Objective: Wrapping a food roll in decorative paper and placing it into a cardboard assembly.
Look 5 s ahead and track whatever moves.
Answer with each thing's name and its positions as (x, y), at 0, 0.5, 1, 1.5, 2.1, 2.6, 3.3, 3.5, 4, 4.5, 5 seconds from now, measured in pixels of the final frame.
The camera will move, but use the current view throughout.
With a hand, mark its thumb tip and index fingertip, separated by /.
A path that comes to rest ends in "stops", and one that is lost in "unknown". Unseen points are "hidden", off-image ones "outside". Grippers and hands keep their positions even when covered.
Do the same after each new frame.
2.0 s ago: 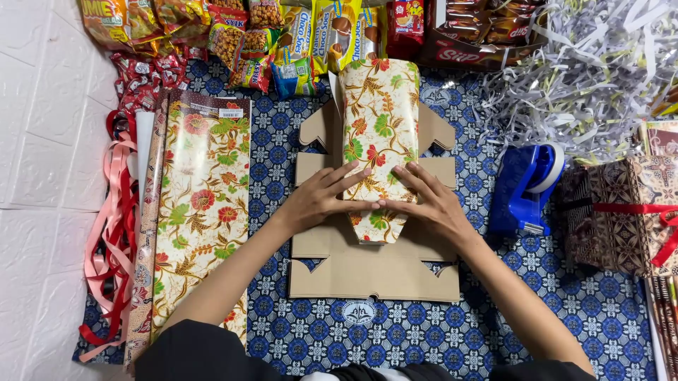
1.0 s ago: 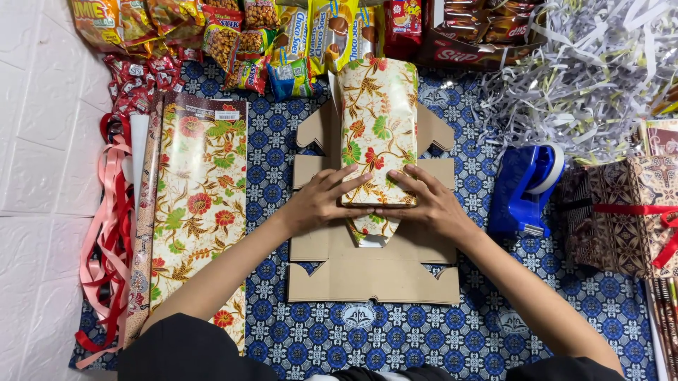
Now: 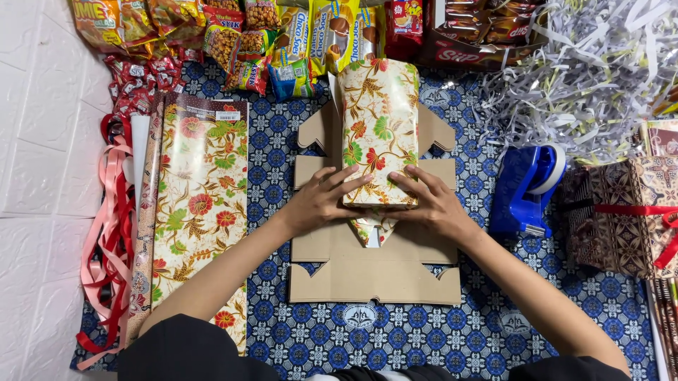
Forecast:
left hand: (346, 213)/(370, 215) (338, 211)/(366, 217) (353, 224)/(342, 214) (353, 222)/(363, 216) (357, 221)/(362, 216) (359, 218)/(362, 211) (359, 217)/(366, 207) (356, 212)/(370, 207) (344, 213)/(350, 204) (346, 208)/(362, 194) (334, 214)/(364, 185)
right hand: (400, 210)/(384, 216) (406, 214)/(390, 218) (397, 231)/(394, 217) (396, 225)/(389, 216) (394, 221)/(388, 218) (399, 221)/(390, 212) (398, 209)/(390, 210) (400, 209)/(387, 210) (401, 217)/(386, 215) (416, 216)/(397, 200) (416, 213)/(390, 202)

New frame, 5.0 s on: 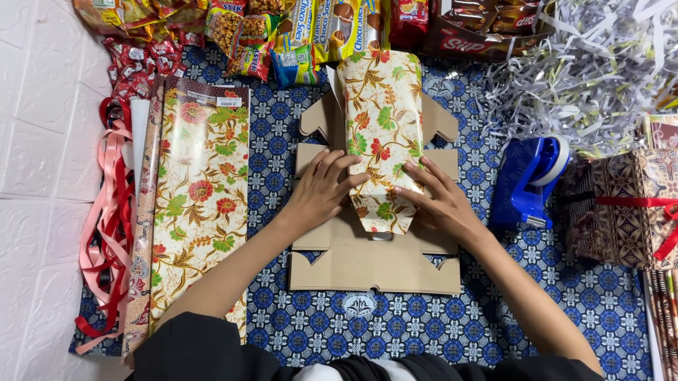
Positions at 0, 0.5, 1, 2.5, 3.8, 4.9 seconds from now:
left hand: (334, 204)/(366, 174) (338, 191)/(374, 190) (348, 198)/(378, 209) (351, 210)/(360, 207) (367, 207)/(369, 196) (365, 200)/(361, 196)
right hand: (417, 204)/(392, 192) (414, 198)/(394, 198) (410, 204)/(387, 205) (406, 217)/(396, 210) (404, 204)/(395, 204) (406, 202)/(397, 204)

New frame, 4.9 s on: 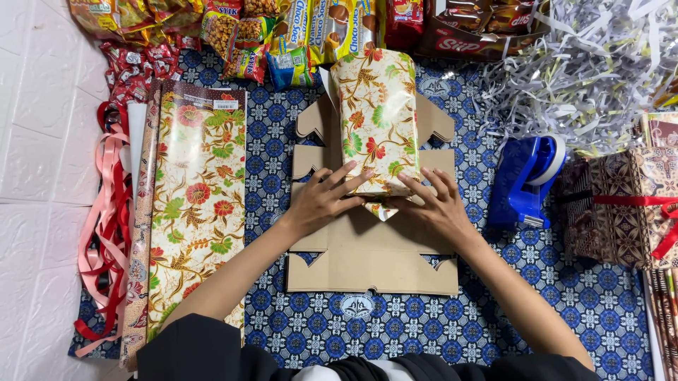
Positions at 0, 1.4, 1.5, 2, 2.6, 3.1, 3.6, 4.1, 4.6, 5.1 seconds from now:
left hand: (361, 201)/(356, 197) (366, 201)/(366, 200) (363, 200)/(366, 197) (360, 199)/(371, 193) (357, 201)/(373, 195) (355, 196)/(378, 195) (355, 195)/(379, 195) (357, 195)/(381, 192) (358, 198)/(377, 187) (342, 198)/(379, 186)
right hand: (403, 202)/(393, 204) (396, 196)/(395, 202) (396, 196)/(392, 200) (401, 194)/(389, 196) (402, 193)/(387, 194) (401, 195)/(387, 194) (401, 195)/(386, 192) (401, 193)/(385, 191) (397, 197)/(387, 192) (397, 193)/(384, 187)

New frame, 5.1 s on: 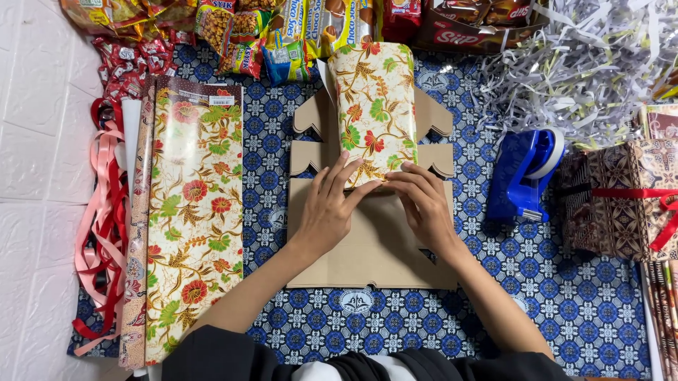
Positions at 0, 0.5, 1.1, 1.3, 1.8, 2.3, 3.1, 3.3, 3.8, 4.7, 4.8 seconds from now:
left hand: (341, 194)/(378, 181) (336, 196)/(377, 182) (343, 209)/(378, 183) (339, 207)/(372, 180) stops
right hand: (397, 189)/(383, 183) (392, 189)/(383, 182) (395, 189)/(387, 182) (404, 193)/(403, 168) (547, 207)/(536, 200) (550, 214)/(540, 221) (451, 220)/(443, 213) (401, 204)/(396, 195) (386, 189)/(381, 181) (382, 186)/(394, 156) (381, 186)/(399, 161)

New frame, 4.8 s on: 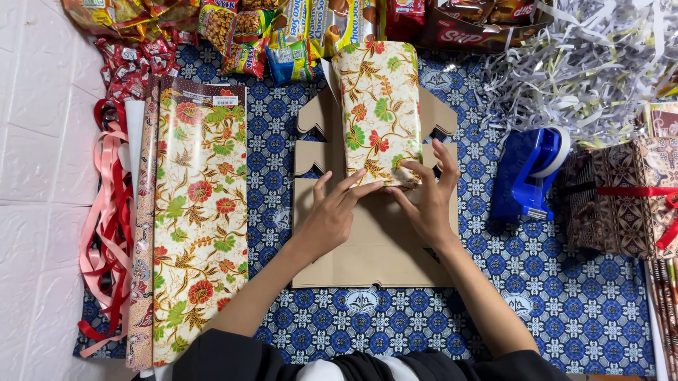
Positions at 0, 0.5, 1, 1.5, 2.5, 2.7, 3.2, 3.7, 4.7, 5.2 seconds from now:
box wrapped in floral paper: (380, 115) (381, 115) (380, 117) (380, 121) (382, 195) (377, 160) stops
left hand: (343, 210)/(379, 185) (342, 211)/(378, 186) (343, 210)/(377, 185) (354, 191)/(339, 157) (287, 165)/(296, 137) (322, 181)/(332, 156) (354, 153)/(351, 122) (345, 162)/(338, 130) (333, 175)/(341, 169) (348, 190)/(342, 189)
right hand: (387, 186)/(405, 161) (386, 187)/(390, 181) (385, 192)/(396, 157) (406, 183)/(414, 151) (398, 200)/(409, 164) (407, 167)/(410, 148) (419, 159)/(416, 134) (443, 154)/(426, 132) (428, 184)/(418, 175) (422, 191)/(421, 175)

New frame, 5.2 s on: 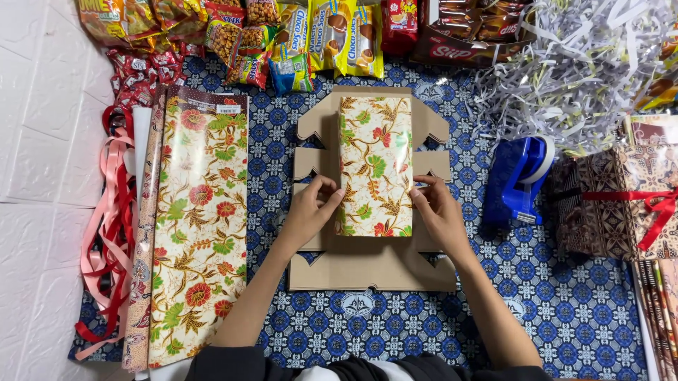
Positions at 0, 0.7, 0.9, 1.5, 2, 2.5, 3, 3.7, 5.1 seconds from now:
left hand: (344, 192)/(339, 192) (349, 192)/(337, 214) (349, 193)/(335, 216) (348, 191)/(332, 220) (360, 196)/(341, 224) (363, 196)/(345, 221) (366, 207)/(350, 227) (325, 194)/(326, 171) (351, 192)/(376, 191)
right hand: (415, 193)/(414, 179) (407, 198)/(415, 179) (406, 198)/(413, 179) (404, 201)/(412, 172) (392, 208)/(410, 171) (386, 213)/(410, 170) (387, 210)/(411, 166) (425, 199)/(425, 168) (394, 203)/(381, 196)

